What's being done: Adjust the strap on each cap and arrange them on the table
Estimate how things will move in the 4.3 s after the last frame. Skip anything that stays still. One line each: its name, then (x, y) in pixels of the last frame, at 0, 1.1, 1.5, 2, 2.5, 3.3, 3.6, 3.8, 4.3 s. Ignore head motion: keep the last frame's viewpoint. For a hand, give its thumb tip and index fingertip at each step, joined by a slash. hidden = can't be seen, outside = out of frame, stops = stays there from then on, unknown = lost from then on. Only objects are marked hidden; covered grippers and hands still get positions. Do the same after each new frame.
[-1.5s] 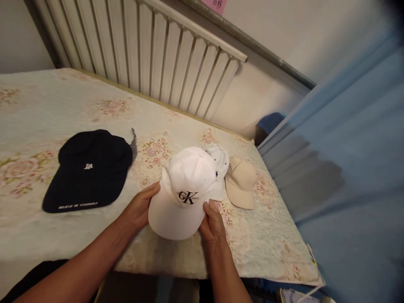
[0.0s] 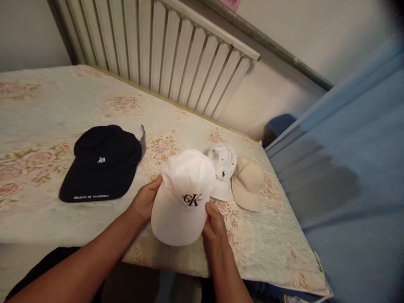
white CK cap: (185, 196) (188, 194) (193, 191) (186, 179) (179, 152) (185, 151) (184, 153) (184, 155) (184, 157)
left hand: (165, 177)/(180, 179) (168, 179)/(183, 182) (176, 190)/(182, 184) (169, 184)/(173, 175) (150, 171)/(158, 170) (155, 176)/(158, 176) (157, 177)/(160, 178) (160, 181)/(163, 180) (167, 181)/(171, 178)
right hand: (205, 203)/(203, 192) (208, 203)/(206, 192) (212, 200)/(210, 191) (204, 207)/(202, 192) (185, 182)/(188, 172) (188, 173)/(190, 170) (188, 176)/(190, 173) (188, 178)/(190, 175) (188, 180)/(190, 177)

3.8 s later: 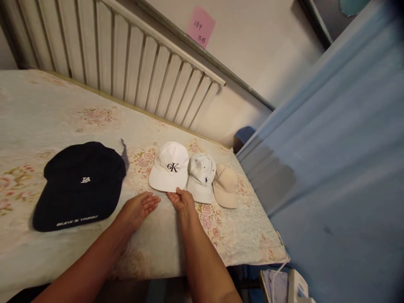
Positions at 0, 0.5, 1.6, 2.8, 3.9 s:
left hand: (151, 194)/(153, 193) (157, 193)/(161, 191) (158, 194)/(161, 194) (152, 198)/(151, 199) (149, 202)/(149, 200)
right hand: (176, 188)/(177, 185) (176, 190)/(177, 188) (179, 201)/(182, 197) (177, 201)/(180, 198) (77, 230)/(77, 212)

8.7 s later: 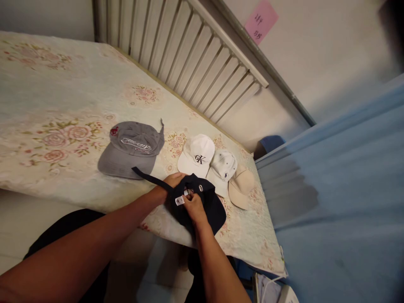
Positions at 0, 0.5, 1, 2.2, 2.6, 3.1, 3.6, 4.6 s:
right hand: (180, 196)/(181, 199) (171, 205)/(168, 202) (184, 199)/(181, 187) (184, 197)/(182, 186) (184, 197)/(182, 185) (184, 196)/(182, 184) (184, 196)/(181, 188) (184, 196)/(181, 188)

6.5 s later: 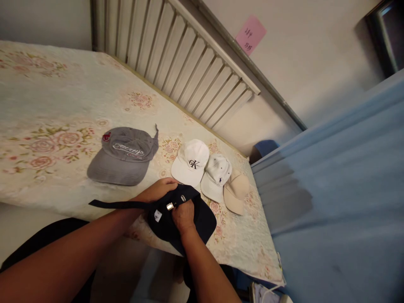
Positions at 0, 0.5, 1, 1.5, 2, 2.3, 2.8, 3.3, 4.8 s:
left hand: (178, 186)/(180, 187) (178, 186)/(180, 187) (178, 186)/(181, 186) (178, 186)/(180, 187) (179, 186)/(180, 187) (178, 186)/(180, 187) (179, 186)/(180, 187) (178, 186)/(180, 187) (148, 207)/(151, 197)

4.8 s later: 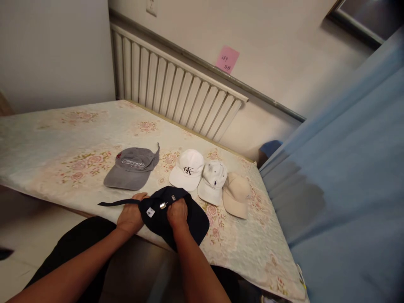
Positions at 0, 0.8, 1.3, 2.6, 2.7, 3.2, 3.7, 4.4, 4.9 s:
right hand: (173, 205)/(173, 200) (173, 205)/(172, 200) (173, 205)/(172, 199) (176, 206)/(174, 202) (176, 206)/(174, 202) (175, 210)/(174, 206) (168, 212)/(168, 206) stops

